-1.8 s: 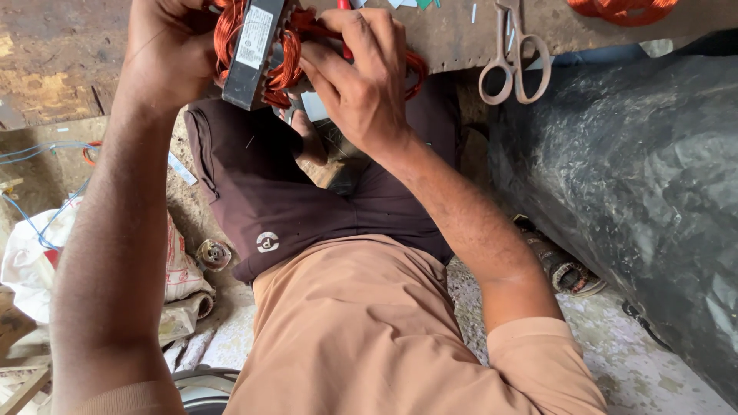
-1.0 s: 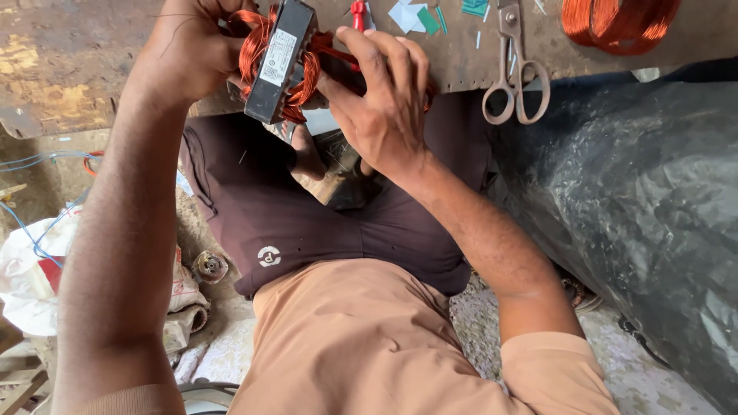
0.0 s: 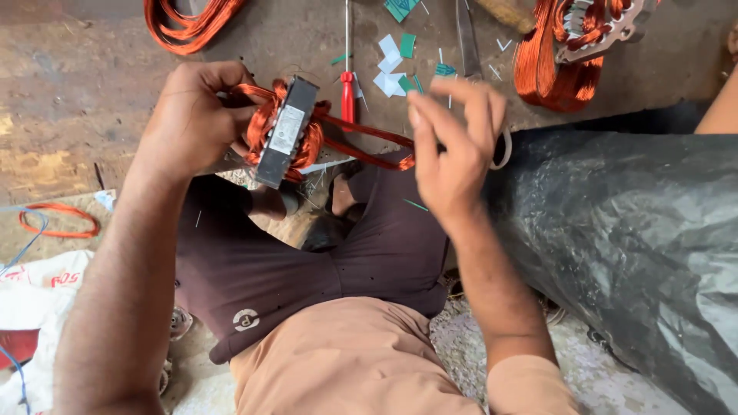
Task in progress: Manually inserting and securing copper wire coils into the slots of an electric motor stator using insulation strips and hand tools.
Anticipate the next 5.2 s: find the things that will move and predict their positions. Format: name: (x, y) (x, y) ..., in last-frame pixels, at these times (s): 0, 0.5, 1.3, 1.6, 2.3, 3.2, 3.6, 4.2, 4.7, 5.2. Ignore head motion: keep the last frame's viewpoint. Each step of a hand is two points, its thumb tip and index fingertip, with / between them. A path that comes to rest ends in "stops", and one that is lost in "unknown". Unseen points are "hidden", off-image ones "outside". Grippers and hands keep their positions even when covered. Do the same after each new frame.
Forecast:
metal scissors: (469, 58) (469, 58) (469, 58) (484, 113) (430, 222) (451, 190) (494, 99) (498, 109) stops
white insulation paper piece: hidden (399, 115) (411, 206) (408, 186) (429, 163) (424, 162) (412, 183) (394, 218) (335, 168) hidden
left hand: (263, 111)/(261, 108) (237, 127)/(202, 71) (417, 221)/(434, 190) (420, 198)/(429, 182) (439, 171)/(441, 148) (437, 173)/(438, 145) (415, 187)/(416, 172) (386, 225)/(388, 209) (226, 180)/(236, 187) (250, 108)/(244, 89)
right hand: (409, 119)/(403, 102) (409, 152)/(403, 127) (467, 185)/(465, 180) (471, 169)/(484, 143) (390, 270)/(405, 246) (409, 247)/(422, 230) (482, 164)/(493, 135) (397, 222)/(406, 210) (347, 186)/(351, 174) (325, 150)/(328, 138)

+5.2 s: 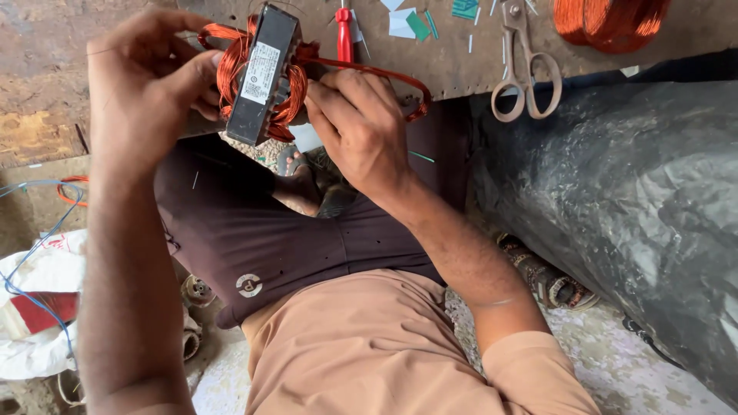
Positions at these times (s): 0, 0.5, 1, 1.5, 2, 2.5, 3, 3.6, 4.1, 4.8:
motor stator with copper coils: (262, 75) (260, 72) (257, 73) (257, 74) (256, 73) (252, 69) (262, 73) (254, 79) (265, 54) (278, 47)
left hand: (213, 48)/(205, 24) (245, 50)/(231, 52) (245, 46)/(228, 51) (245, 44)/(225, 52) (261, 49)/(249, 47) (270, 49)/(263, 35) (268, 52)/(257, 49) (98, 15)/(108, 13) (202, 23)/outside (226, 49)/(234, 34)
right hand: (310, 99)/(311, 83) (308, 94)/(308, 79) (307, 94)/(308, 77) (313, 97)/(313, 77) (331, 108)/(304, 85) (332, 106)/(297, 84) (325, 112)/(303, 91) (253, 151)/(251, 122) (322, 64)/(299, 63) (324, 92)/(324, 73)

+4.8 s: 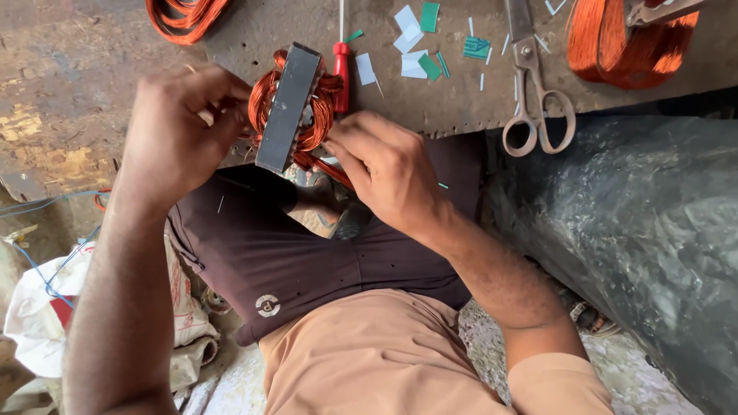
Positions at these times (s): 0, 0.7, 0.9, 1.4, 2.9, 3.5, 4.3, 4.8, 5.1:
white insulation paper piece: (366, 68) (366, 68) (366, 68) (366, 68) (379, 194) hidden hidden hidden hidden
left hand: (240, 105)/(248, 93) (255, 118)/(257, 108) (257, 114)/(254, 109) (276, 103)/(276, 94) (367, 206)/(363, 181) (361, 217)/(358, 208) (210, 94)/(201, 90) (250, 78)/(245, 73) (260, 92)/(250, 86)
right hand: (332, 145)/(332, 128) (331, 147)/(332, 139) (330, 146)/(331, 136) (329, 151)/(328, 144) (395, 199)/(394, 181) (373, 219)/(378, 207) (328, 141)/(332, 135) stops

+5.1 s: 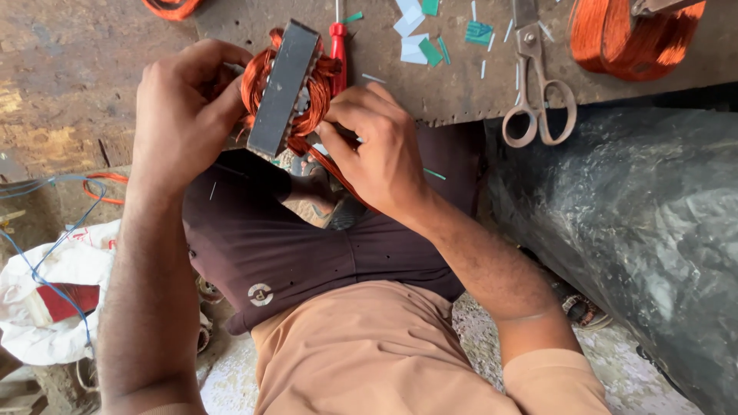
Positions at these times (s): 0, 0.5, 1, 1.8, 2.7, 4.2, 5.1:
motor stator with copper coils: (284, 89) (282, 86) (282, 89) (278, 86) (268, 116) (263, 132) (263, 121)
left hand: (258, 74)/(248, 67) (255, 74)/(249, 79) (256, 70)/(247, 78) (257, 72)/(246, 80) (290, 67)/(277, 47) (189, 78)/(177, 31) (248, 59)/(277, 42)
right hand: (324, 126)/(330, 122) (323, 124)/(328, 117) (327, 131)/(326, 127) (327, 138)/(311, 126) (407, 175)/(395, 177) (480, 174)/(489, 162) (465, 174)/(472, 164)

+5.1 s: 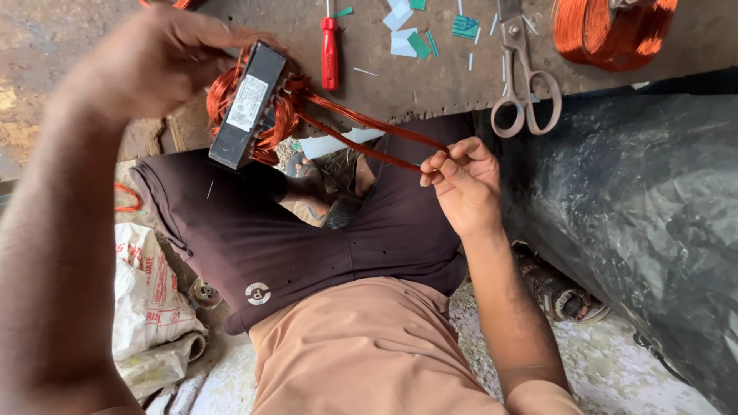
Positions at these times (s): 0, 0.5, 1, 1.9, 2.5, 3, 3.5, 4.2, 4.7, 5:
motor stator with copper coils: (248, 105) (231, 87) (231, 87) (231, 87) (234, 102) (236, 112) (234, 115) (239, 108) stops
left hand: (235, 51)/(264, 35) (466, 157)/(449, 139) (489, 88)/(462, 77) (420, 1)/outside (439, 4)/outside outside/(119, 15) (241, 134)/(259, 118) (231, 97)/(232, 85) (230, 97)/(228, 94) (220, 90)/(217, 86)
right hand: (450, 164)/(457, 154) (461, 182)/(472, 160) (343, 152)/(322, 130) (365, 70)/(350, 55) (351, 100)/(351, 73) (294, 143)/(289, 141) (285, 146)/(296, 151) (291, 132)/(292, 119) stops

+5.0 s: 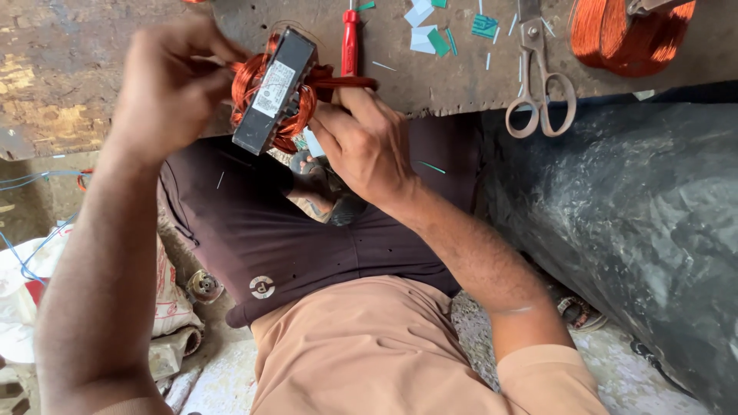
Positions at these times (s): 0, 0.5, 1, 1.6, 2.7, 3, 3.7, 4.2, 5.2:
motor stator with copper coils: (273, 91) (275, 95) (271, 96) (272, 91) (270, 94) (272, 91) (287, 72) stops
left hand: (249, 76)/(246, 72) (229, 71)/(249, 52) (235, 78)/(248, 56) (250, 90)/(258, 60) (256, 96)/(257, 53) (243, 94)/(236, 74) (235, 64)/(235, 28) (244, 85)/(271, 63) (251, 93)/(280, 66)
right hand: (314, 122)/(317, 112) (319, 118)/(324, 98) (321, 114)/(324, 105) (320, 133)/(311, 116) (321, 97)/(336, 104) (281, 171)/(296, 137) (342, 88)/(351, 59) (343, 113)/(352, 85) (335, 110)/(335, 113)

